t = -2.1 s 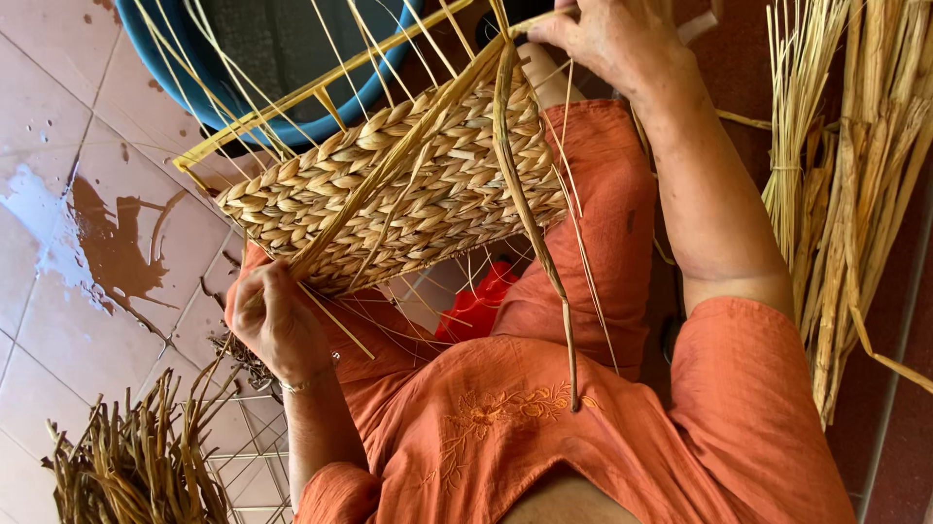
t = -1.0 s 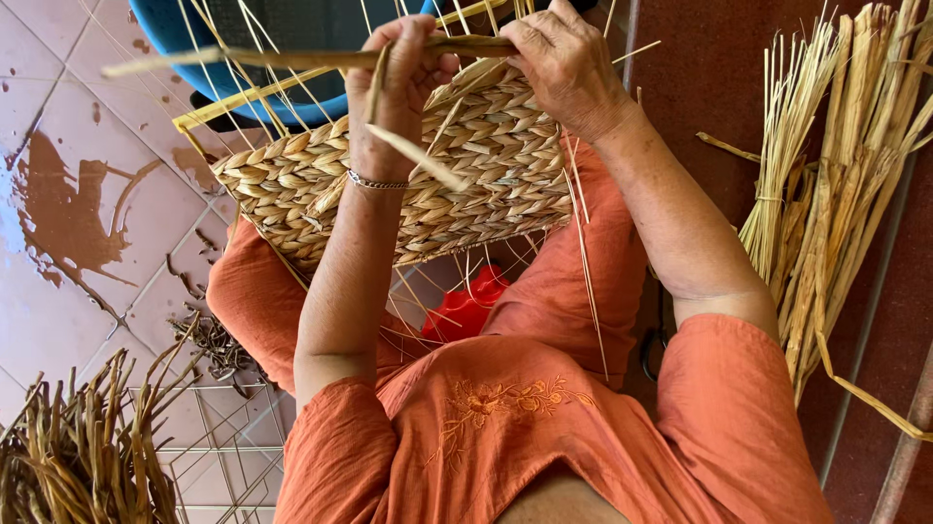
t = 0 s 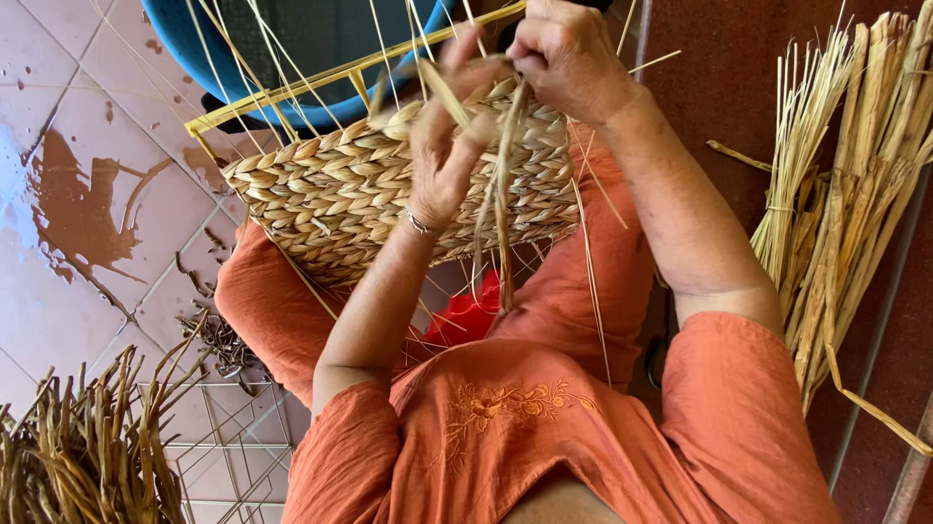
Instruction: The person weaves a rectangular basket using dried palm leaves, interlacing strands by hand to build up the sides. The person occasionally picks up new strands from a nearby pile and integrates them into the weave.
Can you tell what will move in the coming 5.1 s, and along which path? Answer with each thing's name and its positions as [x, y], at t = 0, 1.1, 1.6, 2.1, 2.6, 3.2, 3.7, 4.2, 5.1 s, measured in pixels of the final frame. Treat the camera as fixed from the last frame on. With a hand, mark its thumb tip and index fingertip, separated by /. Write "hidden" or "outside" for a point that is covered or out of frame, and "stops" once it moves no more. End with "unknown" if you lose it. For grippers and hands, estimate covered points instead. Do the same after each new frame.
dried palm leaf weaving strands: [488, 90] [440, 71] [440, 24] [452, 92] [452, 97] [431, 72] [459, 59] [484, 79] [470, 106]
left hand: [486, 109]/[488, 66] [416, 60]/[414, 41] [480, 24]/[468, 30] [464, 107]/[451, 64] [430, 115]/[416, 84] [390, 68]/[404, 65] [464, 65]/[462, 58] [481, 112]/[483, 99] [463, 162]/[426, 115]
right hand: [516, 44]/[523, 52] [498, 74]/[500, 58] [504, 56]/[511, 47] [500, 57]/[500, 66] [503, 31]/[499, 24] [484, 82]/[478, 62] [500, 57]/[498, 52] [484, 59]/[488, 59] [484, 35]/[477, 21]

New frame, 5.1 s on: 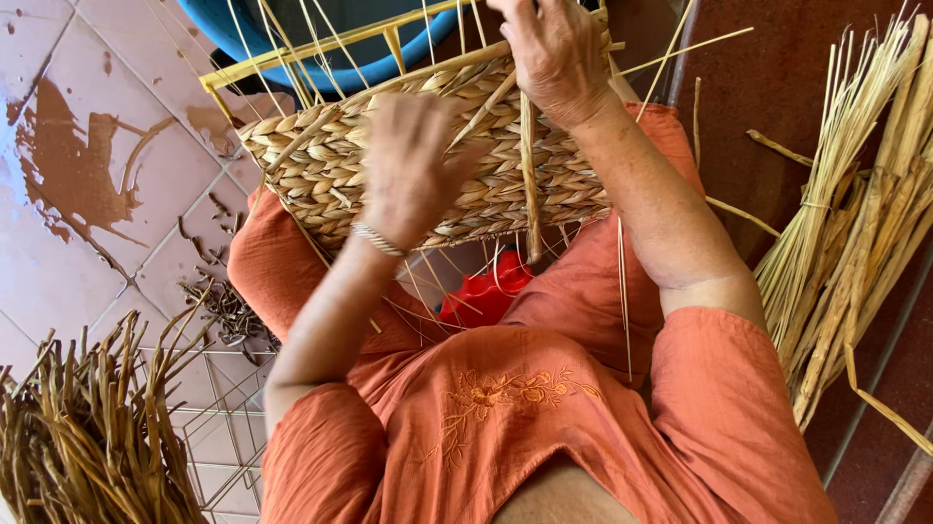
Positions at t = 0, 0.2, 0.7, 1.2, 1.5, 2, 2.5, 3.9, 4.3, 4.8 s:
rectangular woven basket: [429, 140] [426, 141] [430, 149] [431, 149] [433, 148] [435, 147] [434, 147] [438, 147] [447, 144] [440, 145]
dried palm leaf weaving strands: [493, 87] [489, 77] [448, 70] [473, 30] [462, 68] [457, 101] [449, 92] [469, 100] [474, 107] [476, 122]
left hand: [481, 145]/[448, 93] [531, 143]/[491, 80] [406, 66]/[408, 68] [486, 37]/[473, 47] [457, 99]/[475, 94] [426, 109]/[419, 98] [453, 129]/[445, 111] [442, 111]/[426, 55] [412, 144]/[424, 109] [490, 177]/[502, 162]
right hand: [512, 15]/outside [502, 22]/[502, 29] [496, 72]/[497, 63] [508, 53]/[510, 45] [496, 53]/[494, 48] [488, 43]/[502, 60] [475, 50]/[463, 44] [482, 76]/[480, 76] [476, 49]/[488, 57] [456, 55]/[454, 54]

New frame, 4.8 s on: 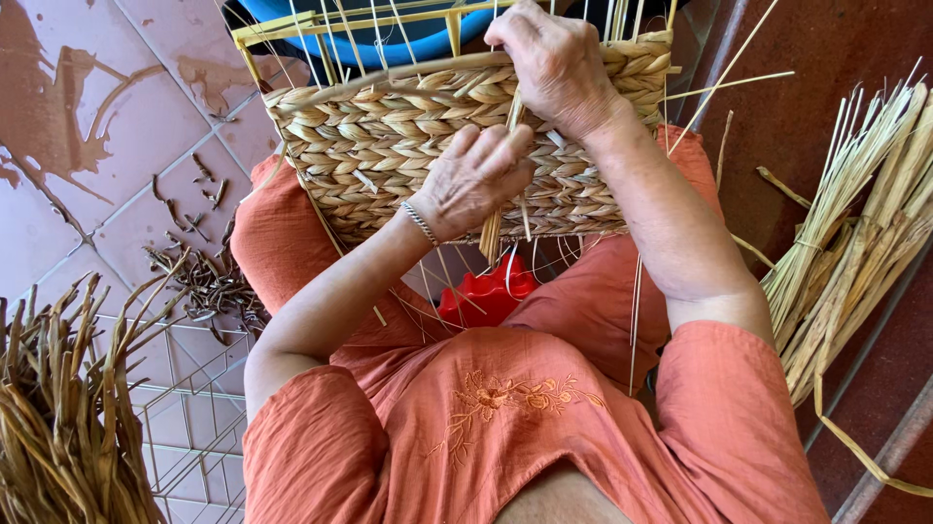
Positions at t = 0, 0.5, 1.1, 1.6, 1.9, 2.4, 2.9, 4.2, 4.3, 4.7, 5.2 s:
dried palm leaf weaving strands: [510, 109] [463, 31] [477, 63] [485, 94] [485, 88] [464, 77] [470, 37] [472, 61] [474, 64] [484, 38] [449, 87]
left hand: [513, 168]/[530, 155] [482, 61]/[474, 42] [478, 103]/[480, 103] [445, 90]/[441, 78] [435, 108]/[446, 78] [440, 95]/[437, 86] [458, 95]/[461, 65] [475, 43]/[485, 35] [478, 46]/[491, 32] [459, 53]/[459, 42] [434, 79]/[430, 41]
right hand: [502, 35]/[501, 35] [503, 59]/[502, 42] [496, 43]/[504, 44] [499, 50]/[510, 64] [500, 33]/[512, 22] [509, 94]/[482, 57] [479, 46]/[481, 32] [475, 70]/[485, 55] [464, 68]/[480, 71] [494, 78]/[491, 64] [661, 36]/[657, 38]

